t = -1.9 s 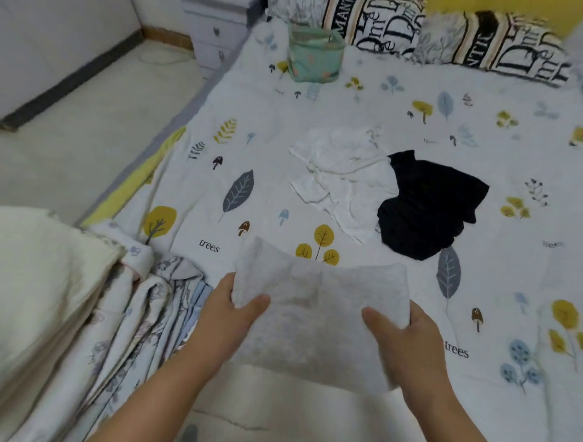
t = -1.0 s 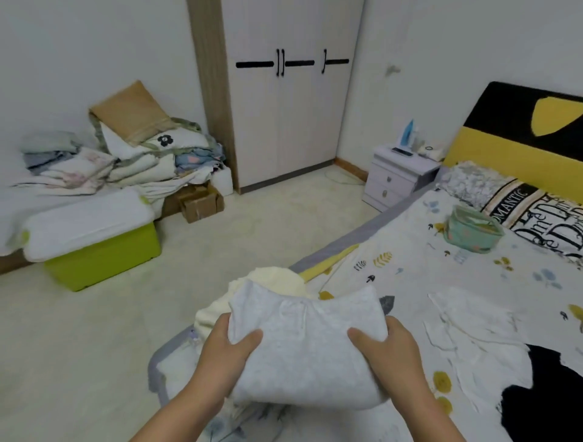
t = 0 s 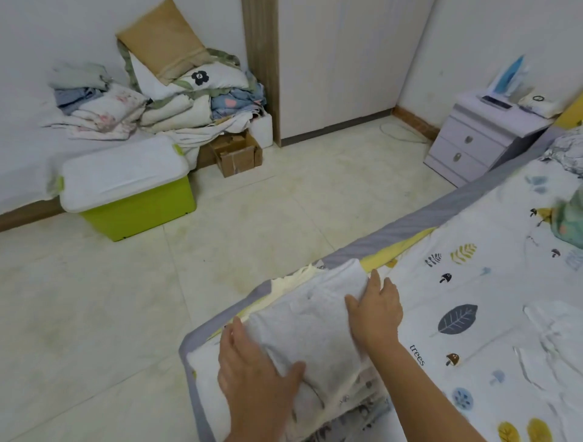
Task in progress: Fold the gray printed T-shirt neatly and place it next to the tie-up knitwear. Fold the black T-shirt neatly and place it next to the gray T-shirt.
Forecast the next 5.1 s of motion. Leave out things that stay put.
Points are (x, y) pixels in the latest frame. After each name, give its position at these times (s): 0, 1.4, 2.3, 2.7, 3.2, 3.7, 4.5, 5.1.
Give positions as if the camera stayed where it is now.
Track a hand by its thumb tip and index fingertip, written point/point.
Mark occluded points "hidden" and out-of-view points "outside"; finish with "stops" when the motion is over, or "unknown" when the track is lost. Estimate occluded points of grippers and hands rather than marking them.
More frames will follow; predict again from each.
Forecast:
folded light gray T-shirt: (310, 335) outside stops
left hand: (322, 381)/(252, 325) outside outside outside outside unknown
right hand: (350, 292)/(377, 271) outside outside outside outside unknown

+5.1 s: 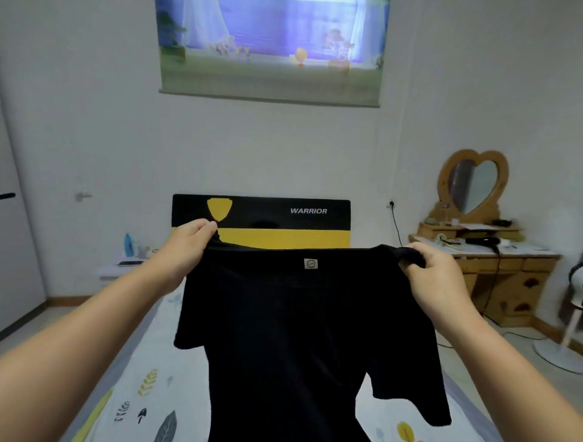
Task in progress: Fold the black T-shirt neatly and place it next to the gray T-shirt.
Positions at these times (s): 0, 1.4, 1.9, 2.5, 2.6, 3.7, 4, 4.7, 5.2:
black T-shirt: (291, 342) outside outside outside outside outside outside outside outside
left hand: (217, 222)/(219, 243) (243, 361)/(242, 362) (246, 425)/(247, 425) (264, 433)/(253, 427) (260, 438)/(253, 438) outside outside unknown
right hand: (407, 263)/(392, 267) (371, 352)/(377, 362) (341, 424)/(344, 434) (327, 434)/(330, 432) (330, 434)/(329, 435) outside outside unknown

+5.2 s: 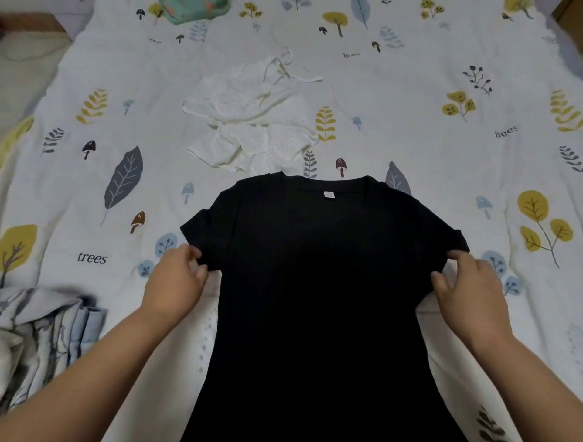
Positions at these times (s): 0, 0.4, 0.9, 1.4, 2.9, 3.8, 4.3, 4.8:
black T-shirt: (319, 310) (321, 289) (322, 274) (323, 279) (321, 301) (328, 376) (324, 354) (324, 325)
left hand: (201, 262)/(198, 254) (207, 230)/(198, 230) (295, 213)/(297, 221) (267, 197)/(279, 170) (249, 264)/(228, 239) outside outside outside/(323, 431)
right hand: (437, 271)/(451, 251) (434, 240)/(446, 242) (375, 209)/(371, 205) (383, 205)/(378, 172) (393, 274)/(404, 245) outside outside outside/(342, 408)

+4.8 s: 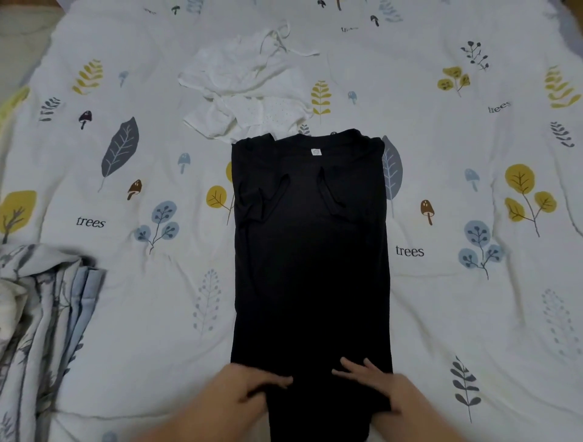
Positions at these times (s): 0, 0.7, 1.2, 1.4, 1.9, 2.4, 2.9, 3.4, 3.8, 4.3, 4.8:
black T-shirt: (312, 283) (311, 204) (310, 215) (311, 270) (311, 279) (313, 239) (312, 226) (310, 241) (251, 238) hidden hidden
left hand: (272, 401)/(307, 372) (250, 142)/(254, 145) (260, 232)/(246, 211) (251, 298)/(238, 263) (247, 353)/(268, 324) (251, 225)/(257, 227) (268, 209)/(238, 197) (256, 225)/(249, 203) (128, 229)/(105, 167) unknown
right hand: (323, 409)/(326, 358) (360, 142)/(369, 139) (360, 236)/(374, 215) (366, 293)/(376, 262) (371, 340)/(344, 316) (381, 233)/(372, 227) (366, 206)/(393, 193) (374, 228)/(379, 211) (364, 189)/(367, 156) unknown

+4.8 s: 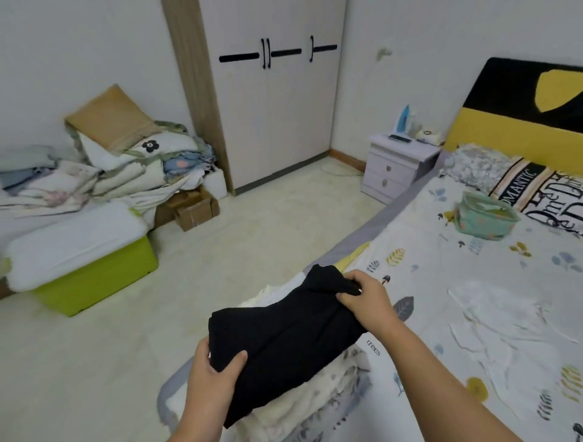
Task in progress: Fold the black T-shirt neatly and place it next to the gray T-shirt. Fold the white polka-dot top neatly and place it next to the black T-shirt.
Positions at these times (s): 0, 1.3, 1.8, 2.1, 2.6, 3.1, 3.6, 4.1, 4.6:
black T-shirt: (282, 339) (279, 333) (285, 326) stops
white polka-dot top: (506, 330) (506, 330) (506, 330) (506, 330) (506, 330) (498, 337) (507, 370) outside outside
left hand: (248, 351)/(231, 332) (255, 337)/(253, 314) (405, 381)/(401, 367) outside/(494, 429) (486, 390)/(487, 374) (473, 366)/(477, 349) (511, 374)/(499, 376) outside outside
right hand: (340, 295)/(336, 287) (300, 311)/(303, 301) (473, 414)/(461, 392) outside outside/(560, 417) (503, 381)/(524, 367) (494, 423)/(511, 406) outside outside

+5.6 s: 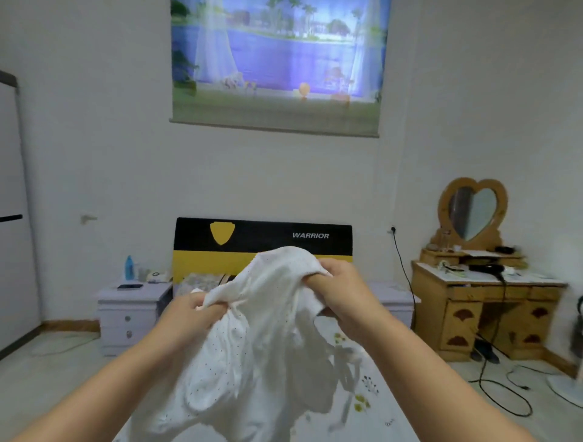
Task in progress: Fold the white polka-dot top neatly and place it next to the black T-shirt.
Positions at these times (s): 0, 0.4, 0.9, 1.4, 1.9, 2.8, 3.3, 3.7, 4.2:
white polka-dot top: (260, 342) (251, 390) (257, 401) (266, 385) (316, 383) (287, 407) (265, 429) (271, 428) (292, 438)
left hand: (232, 306)/(230, 321) (261, 291)/(258, 278) (256, 269)/(263, 279) (245, 359)/(248, 354) (328, 359)/(295, 332) (212, 283)/(213, 297) (215, 325)/(206, 337) (181, 298)/(177, 312) (200, 342)/(200, 371)
right hand: (305, 281)/(299, 287) (269, 258)/(261, 266) (282, 287)/(283, 293) (327, 232)/(325, 251) (327, 224)/(313, 230) (410, 306)/(398, 301) (386, 349)/(380, 350) (361, 373)/(361, 378) (379, 332)/(375, 349)

